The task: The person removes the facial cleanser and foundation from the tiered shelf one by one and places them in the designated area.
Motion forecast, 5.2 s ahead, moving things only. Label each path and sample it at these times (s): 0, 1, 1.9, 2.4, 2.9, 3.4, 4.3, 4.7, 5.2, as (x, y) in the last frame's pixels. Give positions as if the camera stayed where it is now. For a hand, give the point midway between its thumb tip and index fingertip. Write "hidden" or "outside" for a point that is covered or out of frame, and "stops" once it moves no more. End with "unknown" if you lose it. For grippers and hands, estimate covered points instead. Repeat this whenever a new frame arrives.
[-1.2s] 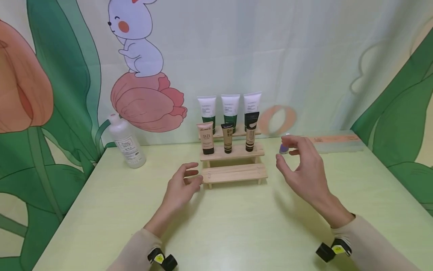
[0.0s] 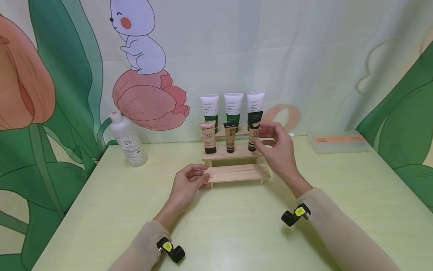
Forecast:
black and beige foundation tube: (254, 132) (259, 128) (304, 121) (342, 119) (367, 126) (376, 139) (366, 167) (362, 168) (359, 171)
right hand: (254, 132) (256, 132) (297, 125) (330, 122) (353, 129) (360, 141) (354, 167) (351, 169) (348, 171)

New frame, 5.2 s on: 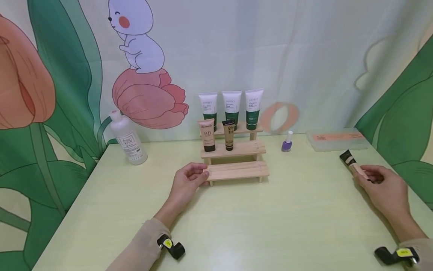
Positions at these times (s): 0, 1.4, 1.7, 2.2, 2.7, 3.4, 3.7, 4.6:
right hand: (347, 168) (362, 157) (359, 152) (327, 143) (291, 139) (258, 136) (247, 135) (230, 134)

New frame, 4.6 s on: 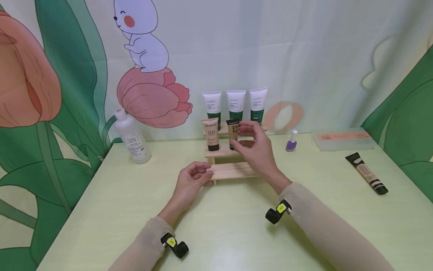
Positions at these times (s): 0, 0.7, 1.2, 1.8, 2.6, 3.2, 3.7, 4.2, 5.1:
small gold foundation tube: (233, 134) (233, 134) (238, 132) (252, 129) (285, 123) (310, 122) (328, 126) (330, 141) (330, 161)
right hand: (234, 133) (232, 133) (237, 132) (250, 129) (279, 124) (302, 122) (318, 126) (321, 138) (321, 157)

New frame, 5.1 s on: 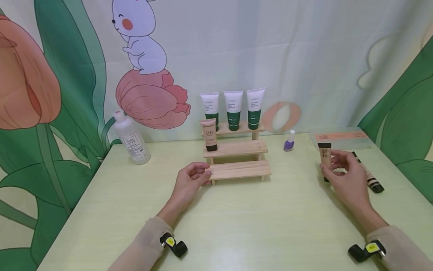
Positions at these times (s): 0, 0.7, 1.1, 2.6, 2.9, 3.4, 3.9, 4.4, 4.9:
small gold foundation tube: (325, 160) (320, 166) (319, 170) (320, 173) stops
right hand: (318, 157) (313, 164) (312, 165) (318, 154) (302, 148) (264, 138) (236, 136) (223, 133) (215, 134)

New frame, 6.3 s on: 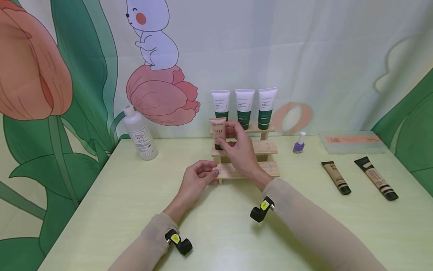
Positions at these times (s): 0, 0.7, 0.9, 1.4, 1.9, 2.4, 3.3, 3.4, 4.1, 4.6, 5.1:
pink BB cream tube: (219, 133) (228, 130) (235, 128) (254, 124) (278, 119) (301, 116) (303, 144) (303, 148) (298, 165) (298, 169) (297, 172)
right hand: (219, 132) (228, 129) (235, 127) (253, 123) (274, 119) (296, 116) (297, 140) (297, 143) (292, 160) (291, 164) (291, 165)

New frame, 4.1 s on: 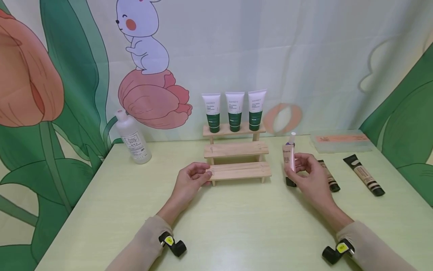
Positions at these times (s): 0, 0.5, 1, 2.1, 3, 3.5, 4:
pink BB cream tube: (289, 164) (288, 169) (288, 171) (288, 175) stops
right hand: (283, 160) (282, 164) (282, 165) (287, 160) (274, 122) (259, 115) (254, 114)

